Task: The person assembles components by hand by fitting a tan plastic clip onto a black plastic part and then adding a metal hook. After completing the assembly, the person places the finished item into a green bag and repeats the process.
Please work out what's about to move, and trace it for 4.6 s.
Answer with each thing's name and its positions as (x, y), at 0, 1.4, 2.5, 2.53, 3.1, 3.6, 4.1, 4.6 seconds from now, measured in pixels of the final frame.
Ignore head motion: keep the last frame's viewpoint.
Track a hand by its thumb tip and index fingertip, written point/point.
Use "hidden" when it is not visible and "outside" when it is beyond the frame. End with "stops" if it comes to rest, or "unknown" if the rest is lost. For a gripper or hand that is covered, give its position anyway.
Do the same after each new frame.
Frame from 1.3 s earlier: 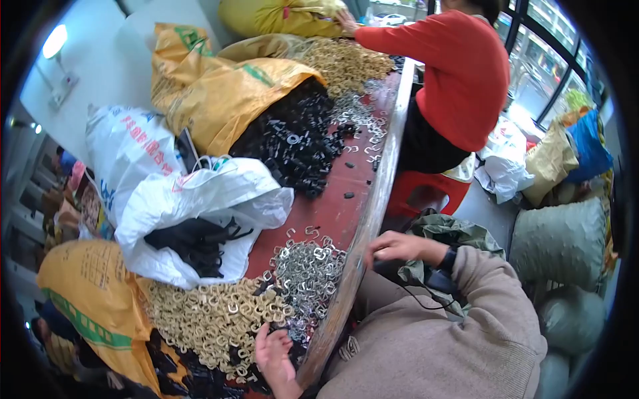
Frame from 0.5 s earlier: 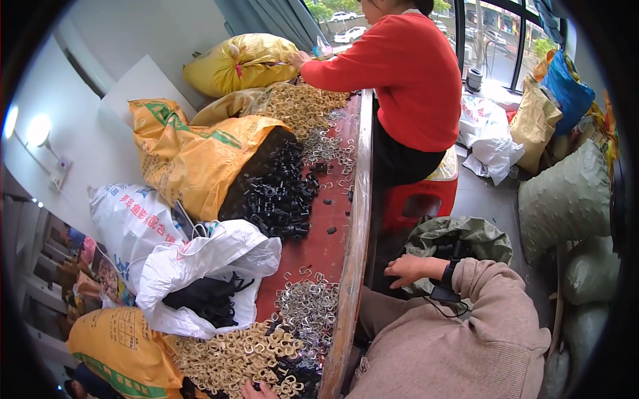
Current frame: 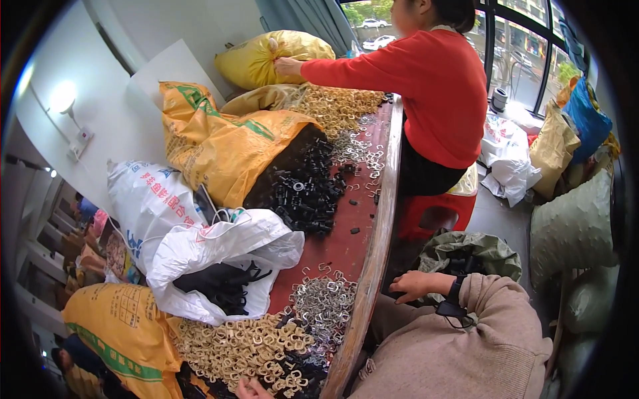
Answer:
black plastic inner part: hidden outside (310, 371) (310, 371) (317, 372) (319, 364) stops
U-shaped metal hook: hidden hidden hidden hidden hidden (329, 332) (333, 344) (329, 343)
left hand: (251, 379)/(243, 378) (244, 398)/outside (310, 381)/(306, 366) (311, 381)/(308, 366) (322, 373)/(324, 363) (329, 361)/(328, 356) (326, 355)/(325, 349) (318, 356)/(320, 349)
right hand: (398, 304)/(394, 291) (396, 302)/(392, 295) (347, 332)/(338, 330) (345, 333)/(336, 331) (331, 331)/(331, 328) (329, 333)/(328, 327) (343, 348)/(343, 346) (333, 332)/(332, 331)

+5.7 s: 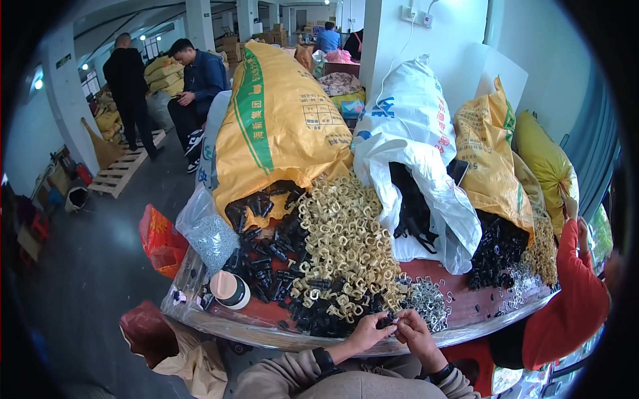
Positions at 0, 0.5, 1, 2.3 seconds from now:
left hand: (395, 328)/(392, 318) (395, 326)/(391, 321) (395, 324)/(395, 324) (393, 332)/(400, 332)
right hand: (401, 322)/(400, 320) (400, 325)/(399, 321) (398, 329)/(400, 328) (397, 337)/(400, 334)

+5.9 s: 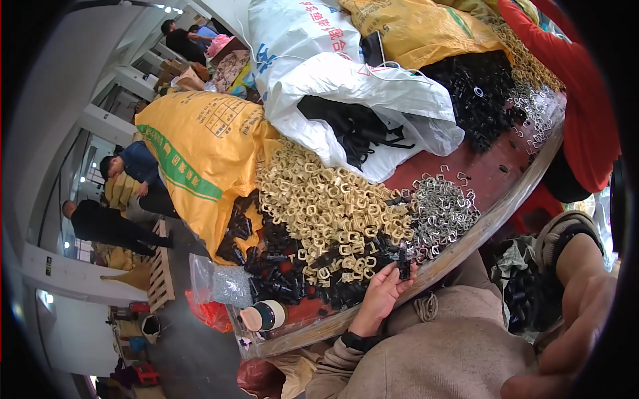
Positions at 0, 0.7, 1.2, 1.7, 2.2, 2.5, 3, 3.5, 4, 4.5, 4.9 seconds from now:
black plastic inner part: hidden (402, 267) (424, 259) (422, 244) (422, 242) (418, 242) (416, 243) (419, 246) (423, 242) stops
U-shaped metal hook: hidden hidden hidden (448, 218) (433, 235) (429, 242) (432, 249) (430, 248) (431, 242) stops

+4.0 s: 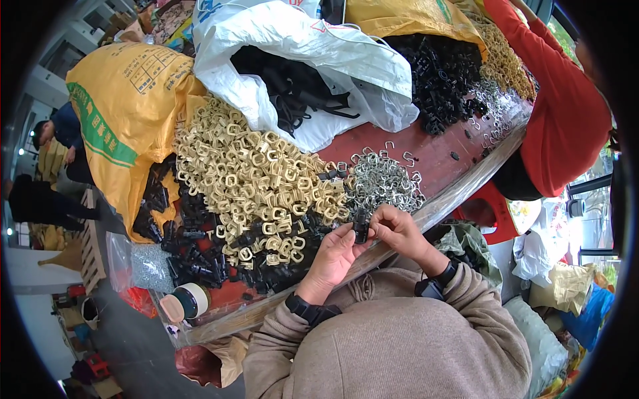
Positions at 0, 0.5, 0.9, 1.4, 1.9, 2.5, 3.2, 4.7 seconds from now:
black plastic inner part: (361, 228) (363, 232) (363, 229) (369, 232) (367, 233) (370, 238) (366, 237) (343, 234)
U-shaped metal hook: (370, 228) (373, 236) (373, 230) (381, 233) (376, 226) (376, 240) (377, 233) hidden
left hand: (350, 234)/(363, 225) (351, 237)/(363, 227) (352, 235)/(363, 227) (358, 238)/(367, 230) (357, 235)/(366, 229) (359, 238)/(369, 233) (360, 241)/(367, 236) (337, 238)/(345, 229)
right hand: (373, 230)/(374, 230) (378, 231)/(380, 228) (375, 228)/(378, 228) (384, 227)/(387, 231) (381, 224)/(385, 229) (379, 241)/(383, 238) (383, 234)/(388, 229) (349, 202)/(342, 185)

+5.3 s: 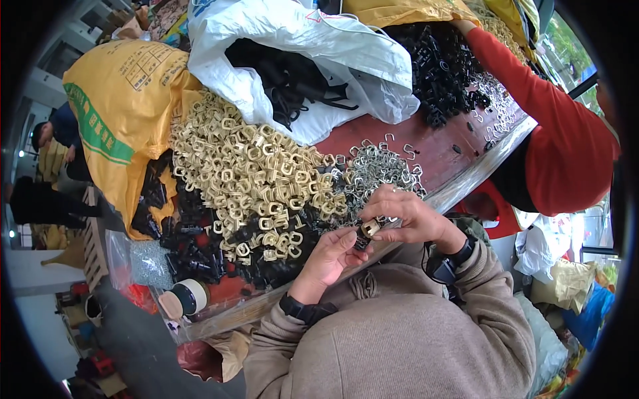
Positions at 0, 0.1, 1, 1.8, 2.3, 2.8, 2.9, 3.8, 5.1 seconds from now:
black plastic inner part: (361, 240) (362, 243) (368, 236) (362, 227) (360, 223) (366, 232) (366, 232) (333, 234) (332, 231)
tan plastic clip: (370, 228) (369, 235) (365, 245) (359, 233) (361, 232) (367, 239) (366, 238) (334, 237) (334, 237)
small black oval button: (457, 149) (457, 149) (457, 149) (452, 150) (431, 172) (367, 235) (368, 233) hidden hidden
left hand: (351, 233)/(365, 232) (352, 235)/(366, 234) (359, 246)/(368, 241) (354, 235)/(362, 231) (352, 235)/(359, 227) (360, 233)/(366, 222) (357, 233)/(364, 223) (325, 234)/(338, 232) (336, 240)/(335, 224)
right hand: (378, 238)/(366, 217) (377, 245)/(364, 225) (414, 205)/(413, 186) (451, 152)/(458, 146) (434, 173)/(436, 168) (372, 240)/(371, 232) (368, 238)/(366, 229) (328, 131)/(325, 122) (358, 220)/(348, 221)

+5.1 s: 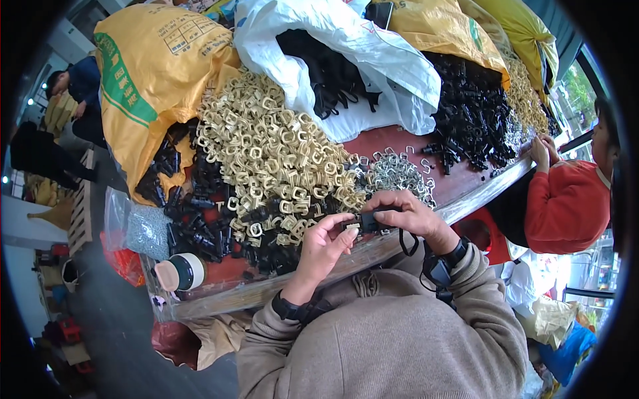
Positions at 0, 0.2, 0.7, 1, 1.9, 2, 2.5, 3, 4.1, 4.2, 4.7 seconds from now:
black handle with wrist strap: (377, 219) (378, 227) (372, 228) (373, 237) (385, 244) (385, 247) (410, 249) (456, 285) hidden hidden hidden
black plastic inner part: hidden hidden hidden hidden hidden hidden hidden hidden (242, 211) (246, 209) (317, 219)
left hand: (355, 231)/(354, 218) (359, 235)/(357, 223) (357, 229)/(356, 219) (353, 229)/(351, 216) (345, 217)/(352, 215) (337, 211)/(348, 208) (335, 214)/(341, 203) (260, 220)/(249, 206) (227, 211)/(245, 200) (236, 204)/(252, 196) (308, 219)/(321, 210)
right hand: (379, 214)/(368, 215) (377, 212)/(366, 216) (378, 205)/(362, 213) (376, 232)/(358, 211) (399, 252)/(362, 222) (399, 249)/(361, 225) (420, 244)/(395, 245) (461, 287)/(466, 283) (336, 229)/(339, 223) (331, 227)/(334, 222) (359, 218)/(357, 218)

